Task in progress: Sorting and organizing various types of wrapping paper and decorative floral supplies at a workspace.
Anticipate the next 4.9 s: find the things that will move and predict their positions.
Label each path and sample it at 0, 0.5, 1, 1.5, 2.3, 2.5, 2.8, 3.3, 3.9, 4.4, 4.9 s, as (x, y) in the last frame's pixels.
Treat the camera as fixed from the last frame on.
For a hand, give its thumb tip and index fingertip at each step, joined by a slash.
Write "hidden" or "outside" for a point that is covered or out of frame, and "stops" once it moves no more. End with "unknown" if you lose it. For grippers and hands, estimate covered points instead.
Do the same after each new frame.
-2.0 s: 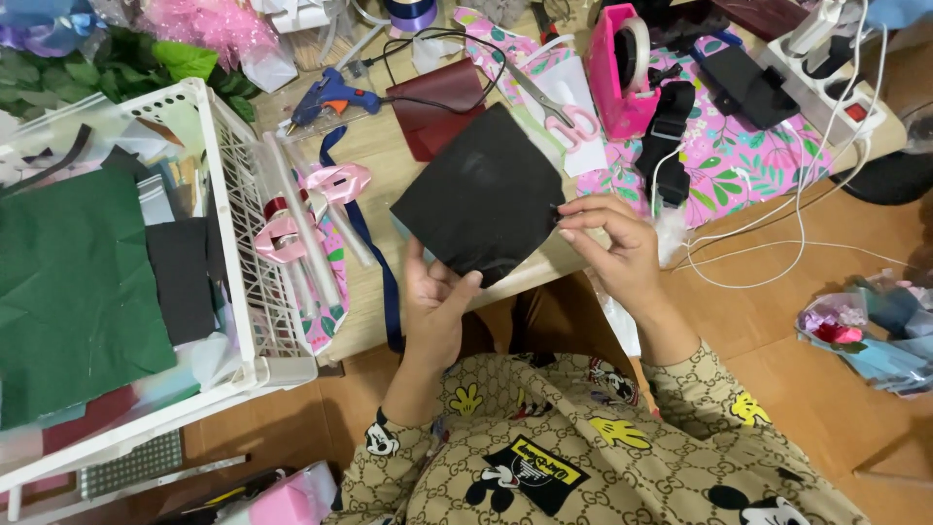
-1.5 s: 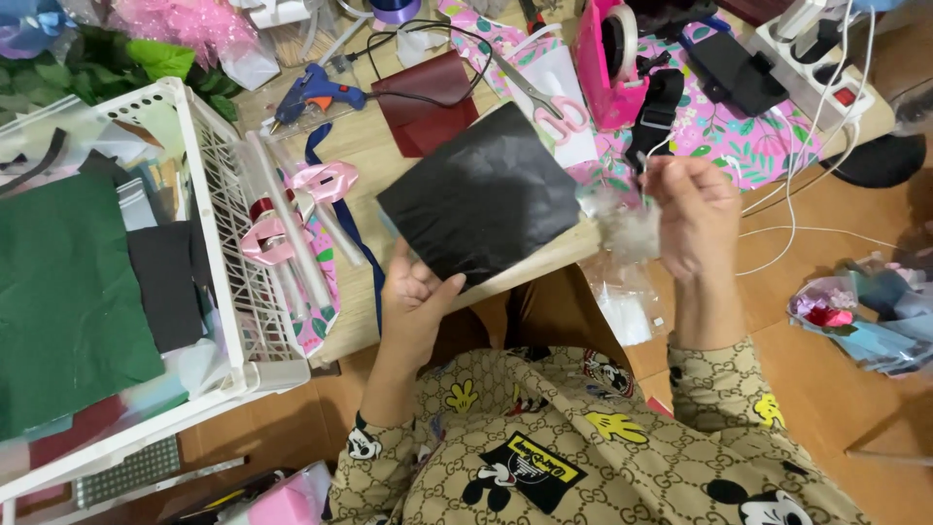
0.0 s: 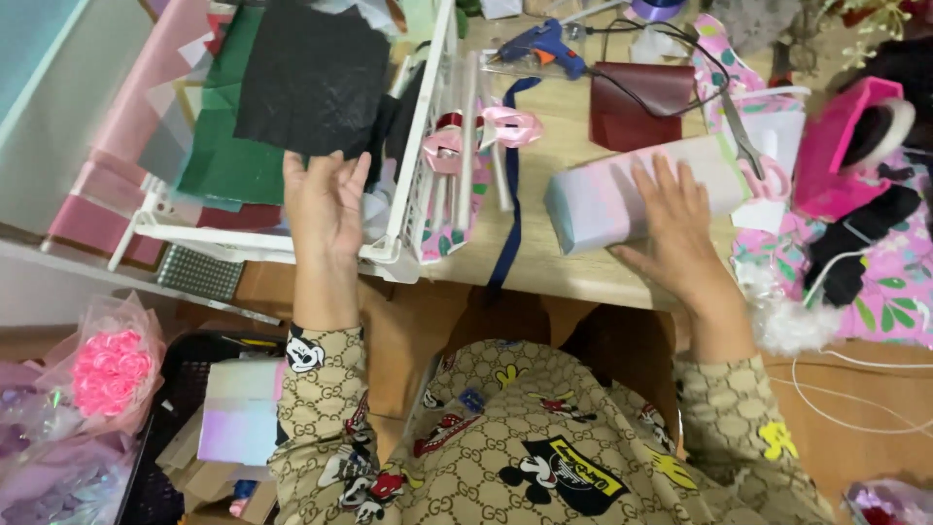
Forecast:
black wrapping paper sheet: (312, 79) (344, 142) stops
box-shaped bundle of pastel papers: (647, 194) (647, 196) (648, 215) (693, 242) (699, 258) (685, 250) (664, 238) stops
lavender sheet with gold edge: (605, 207) (606, 206) (613, 230) (669, 266) (658, 259) (643, 254) (617, 255) (623, 244) (631, 233) (617, 245) (620, 249)
iridescent pale pink sheet: (711, 175) (714, 182) (720, 200) (796, 219) (812, 259) (780, 247) (758, 230) stops
left hand: (340, 162)/(308, 140) (325, 150)/(224, 146) (595, 234)/(541, 199) (631, 290)/(603, 200) (629, 283)/(596, 198) (614, 275)/(590, 190) (614, 231)/(602, 234) (626, 221)/(614, 224) (613, 203)/(602, 206) (594, 203)/(591, 181) (595, 207)/(593, 195)
right hand: (614, 256)/(633, 167) (604, 251)/(597, 167) (607, 273)/(612, 205) (648, 245)/(667, 204) (698, 217)/(692, 223) (645, 203)/(645, 203) (616, 203)/(618, 198) (633, 223)/(639, 223) (627, 279)/(629, 275) (837, 311)/(822, 310) (789, 324)/(840, 326)

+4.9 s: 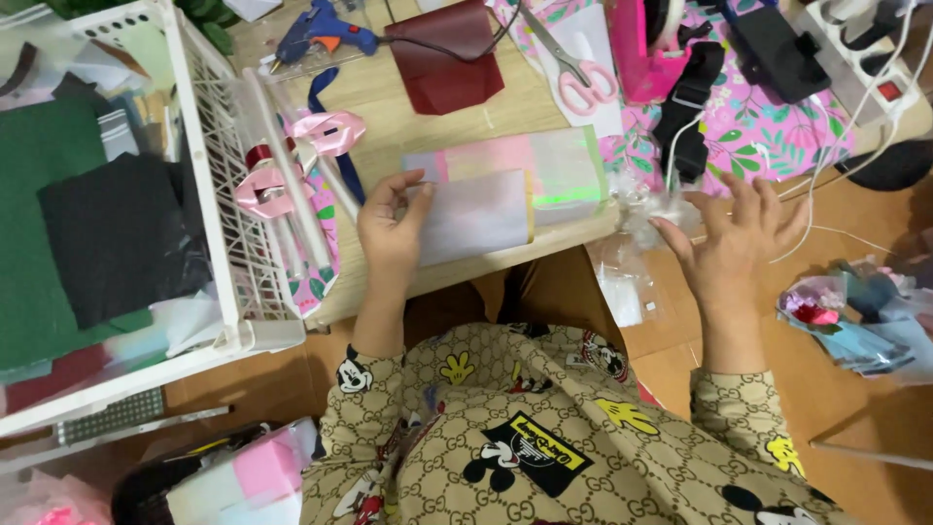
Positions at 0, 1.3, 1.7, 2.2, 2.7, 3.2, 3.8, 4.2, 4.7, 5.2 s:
box-shaped bundle of pastel papers: (504, 193) (504, 193) (504, 193) (504, 193) (508, 179) (494, 199) (500, 223) (502, 207) (509, 188) (500, 174)
lavender sheet with gold edge: (475, 216) (486, 219) (487, 208) (473, 193) (494, 190) (441, 153) (454, 173) (458, 180) (462, 161) (362, 226)
iridescent pale pink sheet: (561, 172) (561, 172) (561, 172) (561, 172) (567, 169) (536, 168) (509, 253) (533, 161) (523, 165) (507, 151)
left hand: (429, 188)/(423, 176) (460, 200)/(454, 182) (443, 187)/(436, 169) (417, 166)/(408, 151) (455, 181)/(440, 157) (363, 133)/(344, 108) (464, 229)/(364, 168) (453, 226)/(358, 174) (458, 228)/(342, 186) (469, 182)/(372, 190)
right hand: (650, 216)/(692, 197) (501, 209)/(497, 171) (541, 209)/(544, 211) (658, 225)/(664, 218) (583, 227)/(614, 174) (539, 190)/(533, 123) (487, 193)/(508, 192) (467, 203)/(485, 212) (463, 231)/(483, 236) (434, 293)/(436, 292)

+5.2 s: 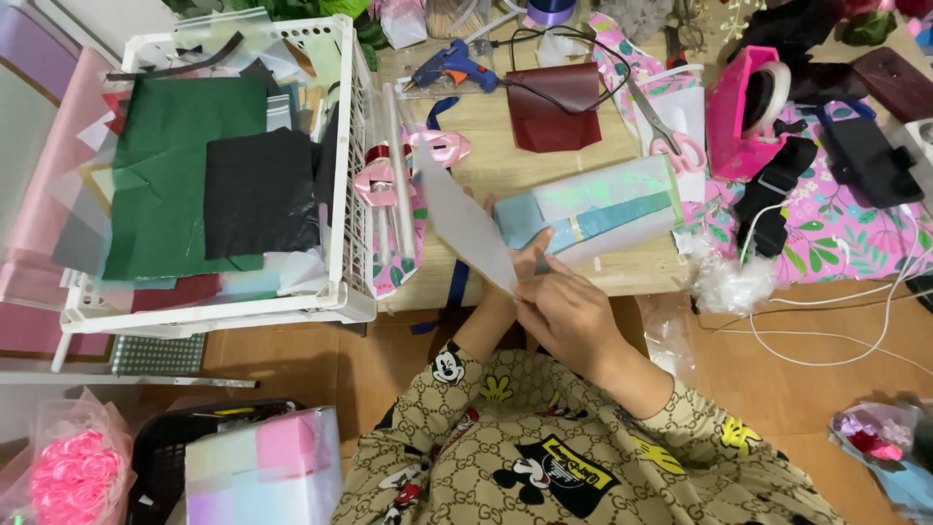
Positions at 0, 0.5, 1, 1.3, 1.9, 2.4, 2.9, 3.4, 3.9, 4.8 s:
box-shaped bundle of pastel papers: (586, 209) (568, 182) (582, 161) (565, 151) (569, 135) stops
lavender sheet with gold edge: (464, 222) (466, 213) (533, 167) (525, 186) (601, 184) (567, 193) (566, 206) (578, 216) (626, 237) (595, 196)
iridescent pale pink sheet: (598, 190) (579, 157) (594, 123) (566, 118) (549, 123) stops
left hand: (554, 211)/(466, 200) (552, 209)/(468, 182) (547, 234)/(454, 193) (469, 170)/(509, 170) (503, 236)/(522, 208) (551, 217)/(536, 195) (545, 226)/(534, 209) (563, 236)/(553, 214) (595, 262)/(585, 227) (567, 218)/(557, 193)
right hand: (513, 293)/(516, 292) (521, 294)/(526, 293) (590, 240)/(597, 245) (560, 276)/(566, 281) (646, 207)/(660, 218) (635, 234)/(695, 184) (632, 236)/(632, 231) (646, 228)/(649, 224) (758, 246)/(751, 240) (764, 280)/(770, 277)

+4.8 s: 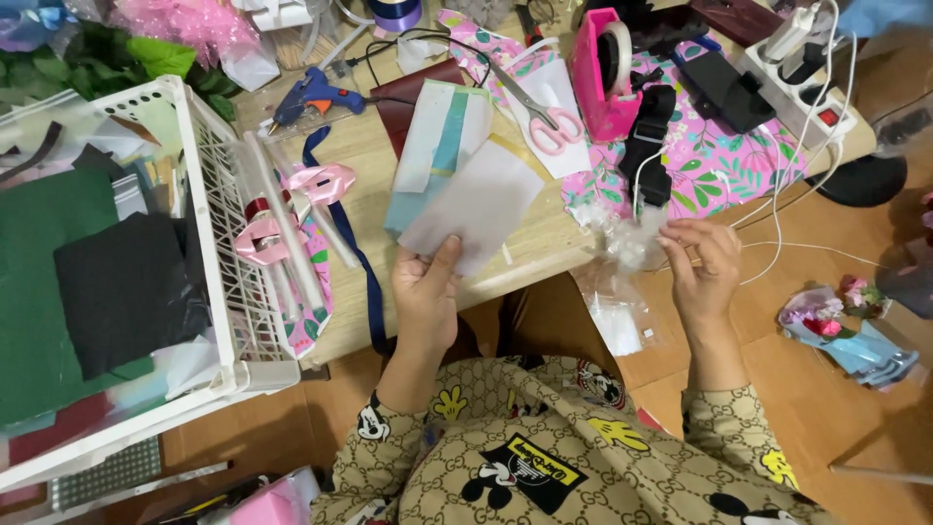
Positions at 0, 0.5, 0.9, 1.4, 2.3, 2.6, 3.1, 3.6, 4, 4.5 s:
box-shaped bundle of pastel papers: (440, 149) (440, 149) (440, 149) (440, 149) (429, 221) (495, 222) (537, 249) (525, 236) (524, 213) (503, 202)
lavender sheet with gold edge: (474, 204) (467, 204) (433, 183) (129, 206) (118, 294) stops
iridescent pale pink sheet: (424, 134) (424, 134) (424, 134) (424, 134) (421, 199) (487, 204) (522, 236) (520, 226) (526, 216) (522, 199)
left hand: (451, 235)/(437, 212) (445, 240)/(431, 213) (422, 238)/(397, 199) (99, 272)/(52, 229) (469, 286)/(383, 227) (500, 311)/(446, 238) (520, 332)/(485, 267) (516, 319)/(484, 258) (496, 307)/(507, 275) (452, 261)/(503, 260)
right hand: (658, 236)/(662, 232) (685, 292)/(676, 235) (610, 261)/(605, 235) (455, 264)/(460, 201) (484, 297)/(473, 272) (528, 285)/(566, 217) (546, 218)/(613, 153) (524, 225)/(551, 189) (584, 213)/(557, 215) (531, 227)/(535, 222)

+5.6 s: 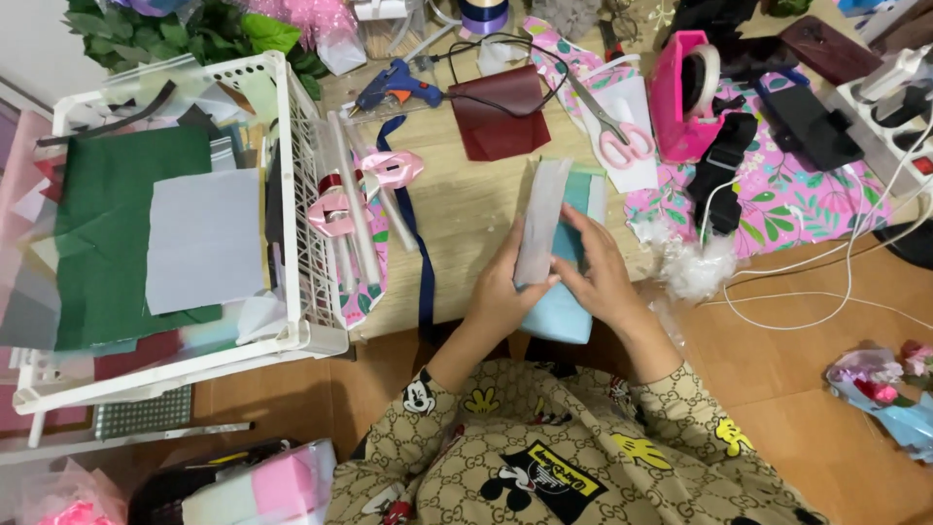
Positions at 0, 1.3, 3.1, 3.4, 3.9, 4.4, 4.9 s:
box-shaped bundle of pastel papers: (566, 251) (548, 242) (557, 200) (558, 201) (569, 206) (542, 219) (528, 228)
iridescent pale pink sheet: (542, 222) (510, 192) outside (120, 238) (181, 222) stops
left hand: (560, 279)/(521, 214) (477, 209)/(499, 187) outside (229, 123)/(174, 93) (422, 283)/(415, 227) (556, 273)/(495, 205) (546, 276)/(492, 221)
right hand: (551, 258)/(566, 205) (632, 241)/(570, 234) (575, 231)/(591, 182) (577, 231)/(586, 185) (577, 254)/(617, 191) (586, 272)/(609, 212) (568, 268)/(581, 227)

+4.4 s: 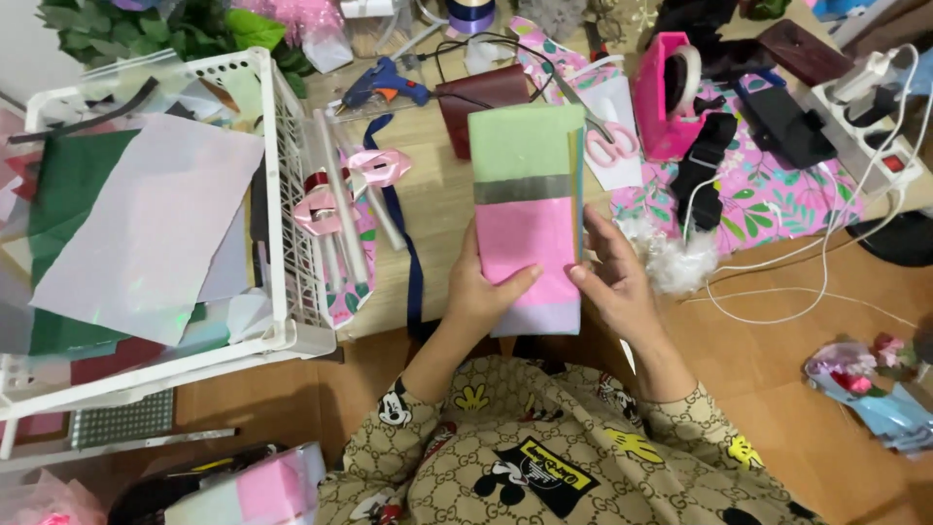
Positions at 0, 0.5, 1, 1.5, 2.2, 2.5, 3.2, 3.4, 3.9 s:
box-shaped bundle of pastel papers: (528, 219) (514, 228) (510, 233) (517, 245) (525, 258) (518, 262) (507, 244) stops
left hand: (542, 272)/(480, 205) (532, 276)/(478, 221) (529, 274)/(469, 222) (538, 286)/(473, 236) (537, 294)/(487, 232) (518, 289)/(507, 229) (526, 296)/(517, 236) stops
right hand: (572, 271)/(593, 211) (554, 267)/(567, 227) (555, 262)/(552, 233) (562, 254)/(561, 221) (545, 264)/(547, 241) (552, 280)/(553, 258) (544, 276)/(540, 250) stops

